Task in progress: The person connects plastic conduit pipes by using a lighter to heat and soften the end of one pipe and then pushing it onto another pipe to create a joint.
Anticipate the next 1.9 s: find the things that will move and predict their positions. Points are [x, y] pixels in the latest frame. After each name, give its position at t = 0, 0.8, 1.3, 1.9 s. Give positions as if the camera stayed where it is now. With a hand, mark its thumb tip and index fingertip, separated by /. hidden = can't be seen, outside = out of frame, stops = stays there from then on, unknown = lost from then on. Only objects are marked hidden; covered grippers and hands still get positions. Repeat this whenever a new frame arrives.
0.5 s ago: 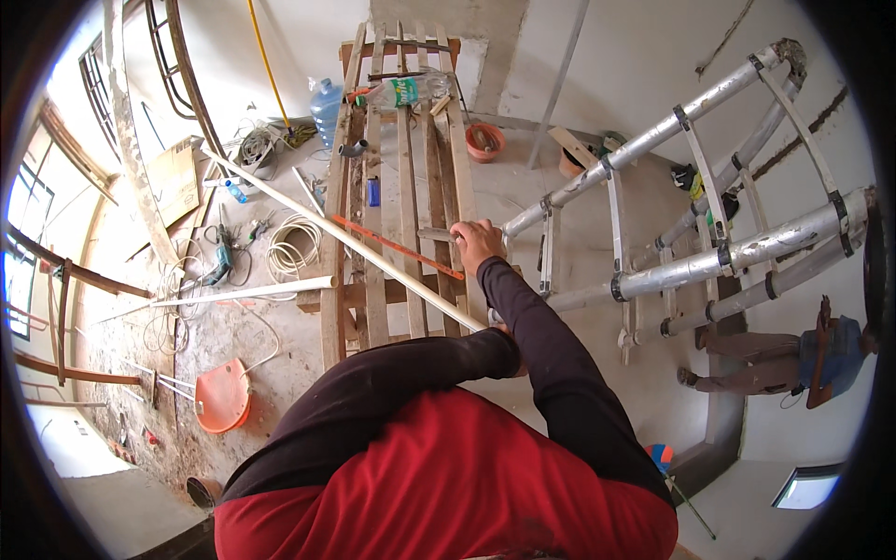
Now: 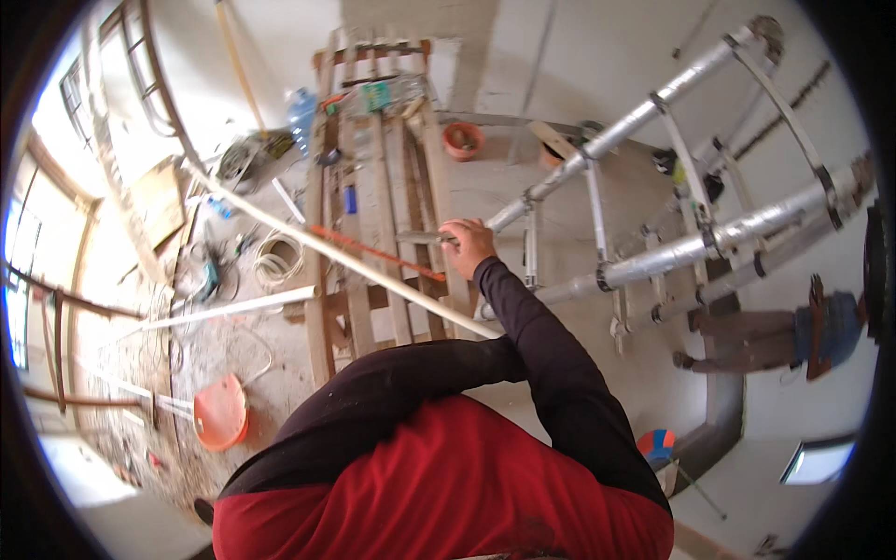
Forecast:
long white plastic conduit pipe: [343, 258] [387, 280] [380, 279] [445, 299]
left hand: [543, 371]/[544, 355] [527, 335]/[523, 324] [521, 328]/[531, 313] [554, 330]/[559, 325]
right hand: [448, 245]/[445, 231] [522, 399]/[523, 398] [459, 425]/[457, 424] [486, 465]/[488, 468]

